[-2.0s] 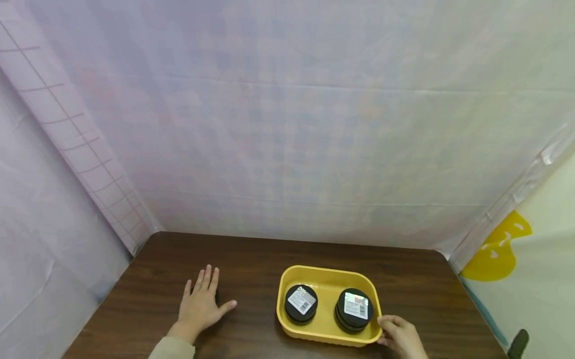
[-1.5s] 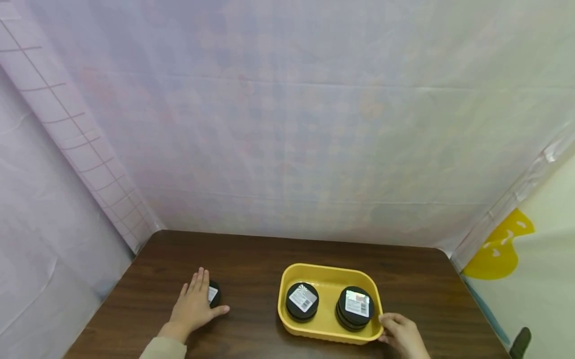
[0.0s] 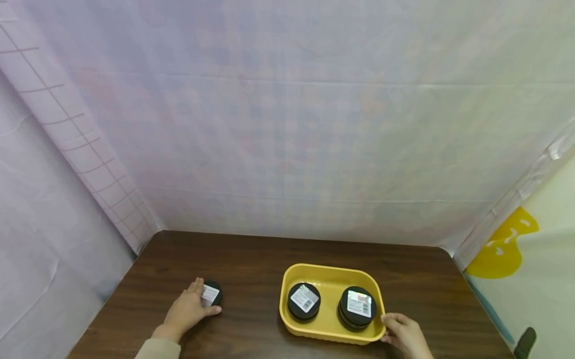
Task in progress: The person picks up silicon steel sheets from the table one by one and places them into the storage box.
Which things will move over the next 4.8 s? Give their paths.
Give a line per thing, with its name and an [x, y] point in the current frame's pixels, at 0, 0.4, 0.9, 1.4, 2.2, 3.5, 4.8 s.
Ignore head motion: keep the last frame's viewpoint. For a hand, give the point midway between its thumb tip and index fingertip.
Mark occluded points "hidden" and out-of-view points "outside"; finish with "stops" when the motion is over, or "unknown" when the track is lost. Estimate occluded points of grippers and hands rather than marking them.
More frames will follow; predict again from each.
black round silicon steel sheet with white label: [208, 294] [207, 294] [208, 295] [210, 294] [225, 291] [262, 286] [287, 289]
left hand: [210, 294] [210, 294] [210, 294] [213, 292] [226, 289] [265, 284] [288, 287]

